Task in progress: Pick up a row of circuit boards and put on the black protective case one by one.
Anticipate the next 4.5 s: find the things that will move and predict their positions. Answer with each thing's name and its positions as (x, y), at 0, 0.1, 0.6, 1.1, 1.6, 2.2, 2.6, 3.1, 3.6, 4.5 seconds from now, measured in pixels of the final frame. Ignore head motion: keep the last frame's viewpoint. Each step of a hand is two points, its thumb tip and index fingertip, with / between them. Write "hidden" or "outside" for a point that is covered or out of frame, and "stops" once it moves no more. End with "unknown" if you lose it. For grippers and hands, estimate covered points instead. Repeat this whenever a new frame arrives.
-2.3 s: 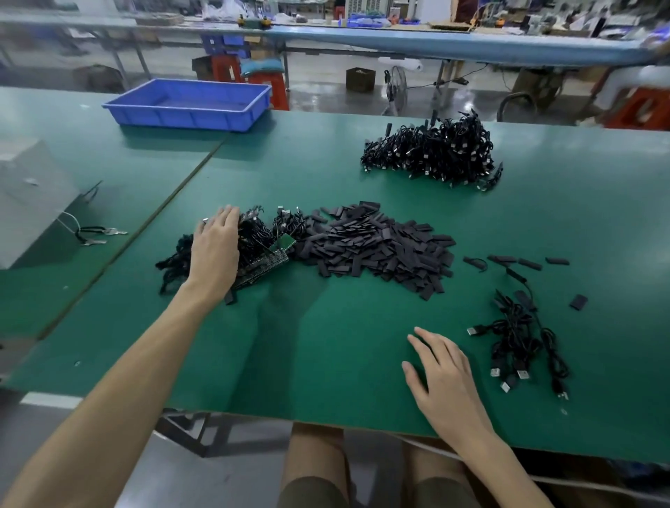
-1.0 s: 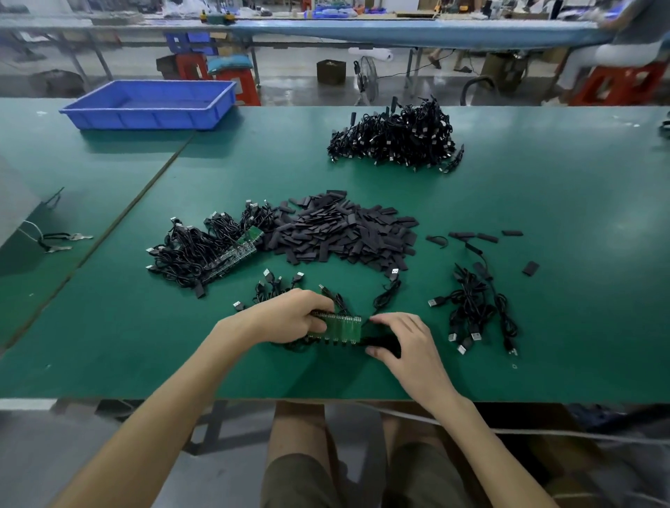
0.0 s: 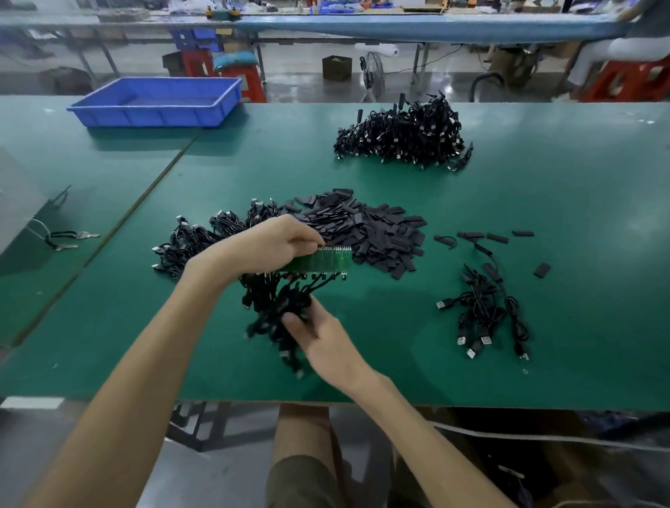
row of green circuit boards with cables: (298, 272) (304, 276) (314, 313) (326, 303) (335, 301) (254, 280) (306, 274) stops
small circuit board with USB cable: hidden hidden hidden hidden hidden (349, 314) (372, 334) stops
black protective sleeve: hidden hidden hidden hidden hidden hidden hidden hidden (378, 265) (374, 295)
left hand: (310, 246)/(324, 250) (315, 250)/(326, 257) (320, 284)/(328, 290) (337, 307)/(331, 295) (343, 303)/(334, 289) (318, 282)/(306, 268) (354, 263)/(355, 251) (370, 249)/(373, 238) (376, 270)/(379, 267) (374, 297)/(383, 294)
right hand: (283, 313)/(278, 300) (263, 310)/(267, 302) (341, 319)/(346, 324) (339, 321)/(335, 328) (339, 317)/(338, 324) (398, 295)/(387, 296) (408, 296)/(397, 290) (405, 296)/(408, 290) (407, 296)/(401, 293) (400, 301)/(393, 286)

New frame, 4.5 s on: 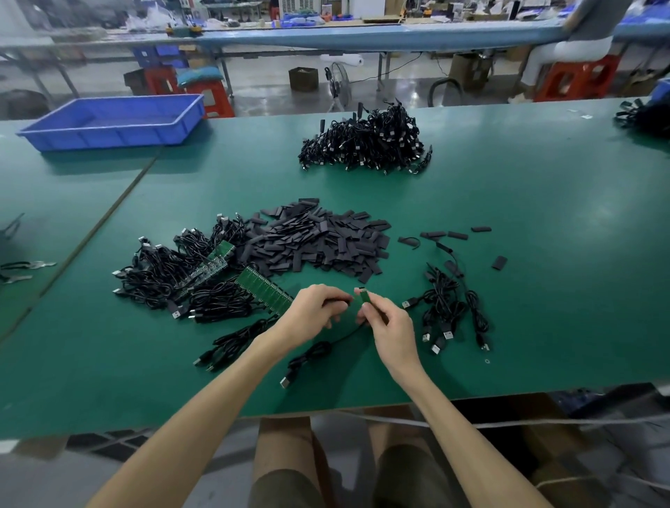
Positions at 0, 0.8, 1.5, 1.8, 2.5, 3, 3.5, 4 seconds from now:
small circuit board with USB cable: (337, 340) (341, 348) (342, 350) (341, 351) (346, 356) (355, 361) (359, 367) (363, 370)
black protective sleeve: (340, 302) (342, 298) (344, 299) (344, 300) (348, 312) (345, 314) (344, 318) (339, 321)
left hand: (341, 303)/(350, 300) (330, 300)/(342, 297) (330, 300)/(342, 295) (338, 302)/(345, 296) (342, 310)/(340, 324) (338, 314)/(335, 329) (340, 313)/(334, 333) (337, 311)/(337, 336)
right hand: (366, 305)/(359, 291) (363, 305)/(360, 311) (364, 304)/(361, 310) (364, 304)/(360, 312) (356, 307)/(358, 313) (353, 317)/(353, 313) (349, 321)/(348, 320) (346, 322)/(347, 322)

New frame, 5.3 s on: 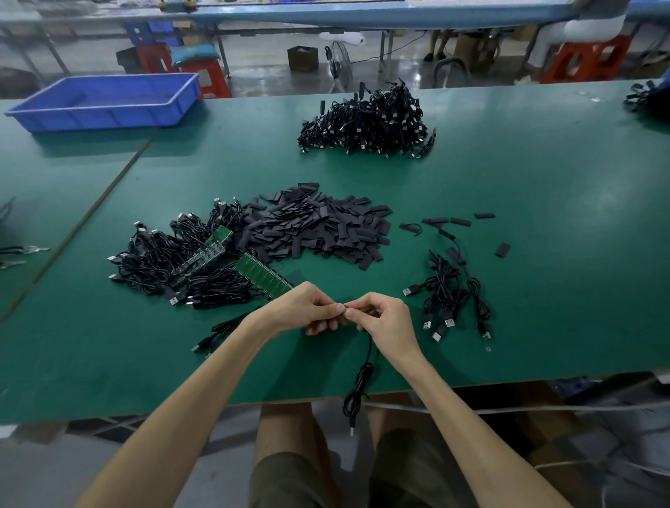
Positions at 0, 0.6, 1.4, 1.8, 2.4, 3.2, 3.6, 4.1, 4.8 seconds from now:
left hand: (344, 308)/(338, 327) (346, 310)/(340, 330) (340, 310)/(342, 325) (331, 311)/(338, 317) (330, 308)/(338, 316) (335, 312)/(338, 325) stops
right hand: (346, 313)/(346, 310) (346, 319)/(349, 315) (341, 320)/(345, 315) (343, 317)/(344, 312) (345, 316)/(351, 314) (342, 323)/(350, 321) (343, 323)/(351, 322) (341, 326)/(353, 324) (340, 309)/(346, 316)

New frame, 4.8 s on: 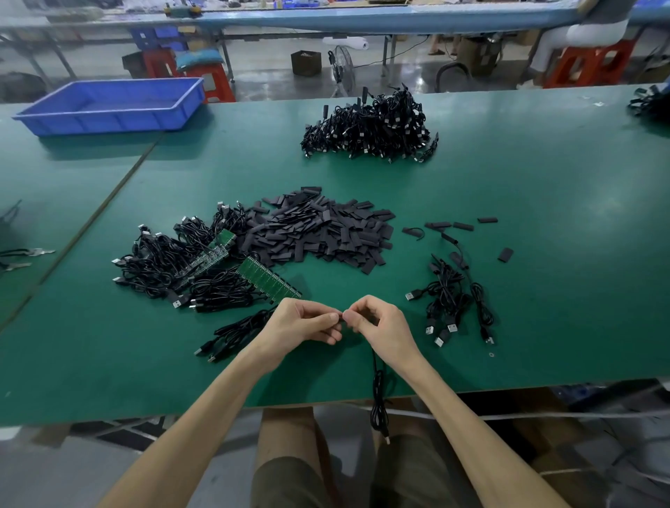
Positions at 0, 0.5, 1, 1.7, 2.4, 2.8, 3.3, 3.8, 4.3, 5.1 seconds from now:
right hand: (342, 313)/(349, 320) (351, 309)/(351, 313) (348, 310)/(351, 312) (348, 309)/(350, 310) (347, 311)/(350, 309) (346, 312)/(349, 309) (347, 311)/(349, 309) (349, 312)/(347, 310) (349, 313)/(344, 310) (346, 315)/(342, 307)

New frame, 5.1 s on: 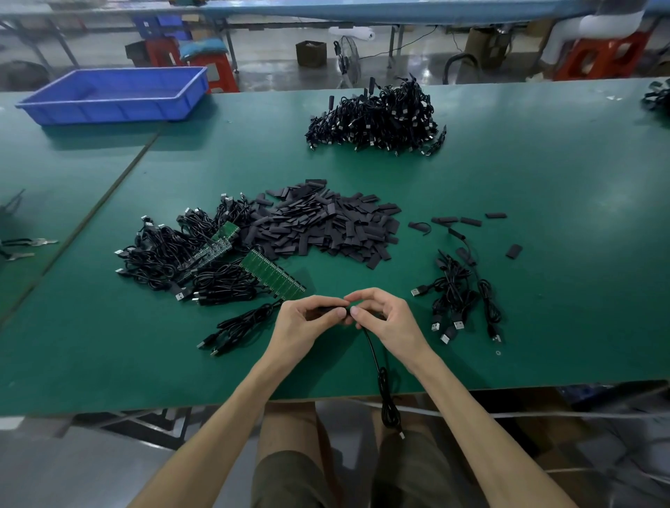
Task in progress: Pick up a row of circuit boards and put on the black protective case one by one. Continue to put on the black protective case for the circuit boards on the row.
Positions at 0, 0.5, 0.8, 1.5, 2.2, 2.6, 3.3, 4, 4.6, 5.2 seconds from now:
small circuit board with USB cable: (379, 363) (380, 365) (380, 365) (381, 365) (379, 366) (381, 362) (381, 363) (384, 348) (445, 283) (444, 288)
black protective sleeve: (340, 309) (341, 310) (340, 310) (341, 311) (341, 313) (342, 310) (341, 311) (355, 284) (423, 228) (419, 248)
left hand: (344, 312)/(347, 303) (345, 314)/(347, 304) (345, 316)/(347, 306) (345, 315)/(346, 310) (346, 318)/(348, 309) (334, 312)/(344, 299) (331, 306)/(343, 302) (389, 341)/(376, 356) (442, 264)/(437, 278) (325, 289)/(310, 271)
right hand: (351, 310)/(347, 301) (352, 310)/(347, 303) (351, 310)/(348, 304) (350, 312)/(348, 306) (349, 315)/(350, 309) (356, 309)/(354, 304) (356, 309)/(353, 307) (368, 295)/(367, 292) (352, 314)/(351, 328) (349, 308)/(346, 307)

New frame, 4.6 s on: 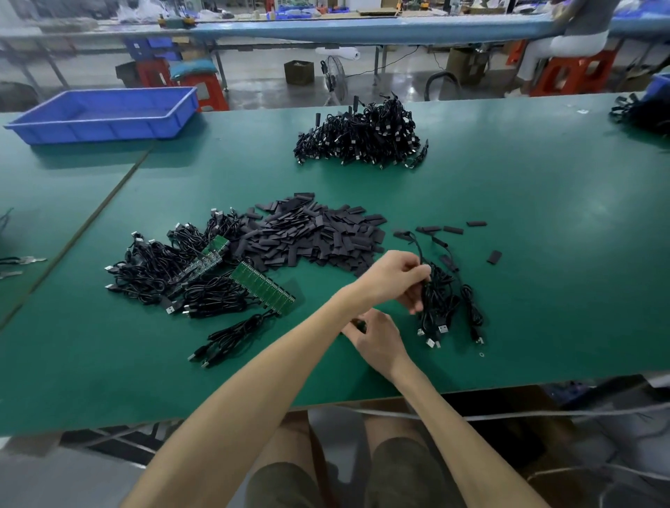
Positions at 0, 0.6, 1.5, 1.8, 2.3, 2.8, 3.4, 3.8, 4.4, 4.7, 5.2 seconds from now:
row of green circuit boards with cables: (253, 291) (253, 291) (266, 304) (268, 304) (270, 309) (263, 305) (218, 301) (228, 301) stops
black protective sleeve: (405, 237) (403, 256) stops
black protective sleeve: hidden hidden hidden hidden hidden hidden hidden hidden hidden (321, 221) (331, 239)
left hand: (424, 270)/(420, 284) (314, 299)/(299, 281) (335, 310)/(333, 305) (333, 306)/(335, 304) (333, 305)/(332, 303) (337, 301)/(324, 297) (290, 291)/(281, 289) (293, 283)/(284, 274) (344, 239)/(343, 240) (335, 244)/(329, 239) (341, 243)/(339, 238)
right hand: (341, 322)/(340, 335) (337, 316)/(334, 315) (337, 317)/(345, 320) (339, 316)/(347, 320) (340, 316)/(347, 321) (346, 311)/(350, 316) (381, 295)/(374, 294) (383, 295)/(375, 275) (367, 300)/(367, 288) (369, 299)/(361, 294) (370, 297)/(360, 291)

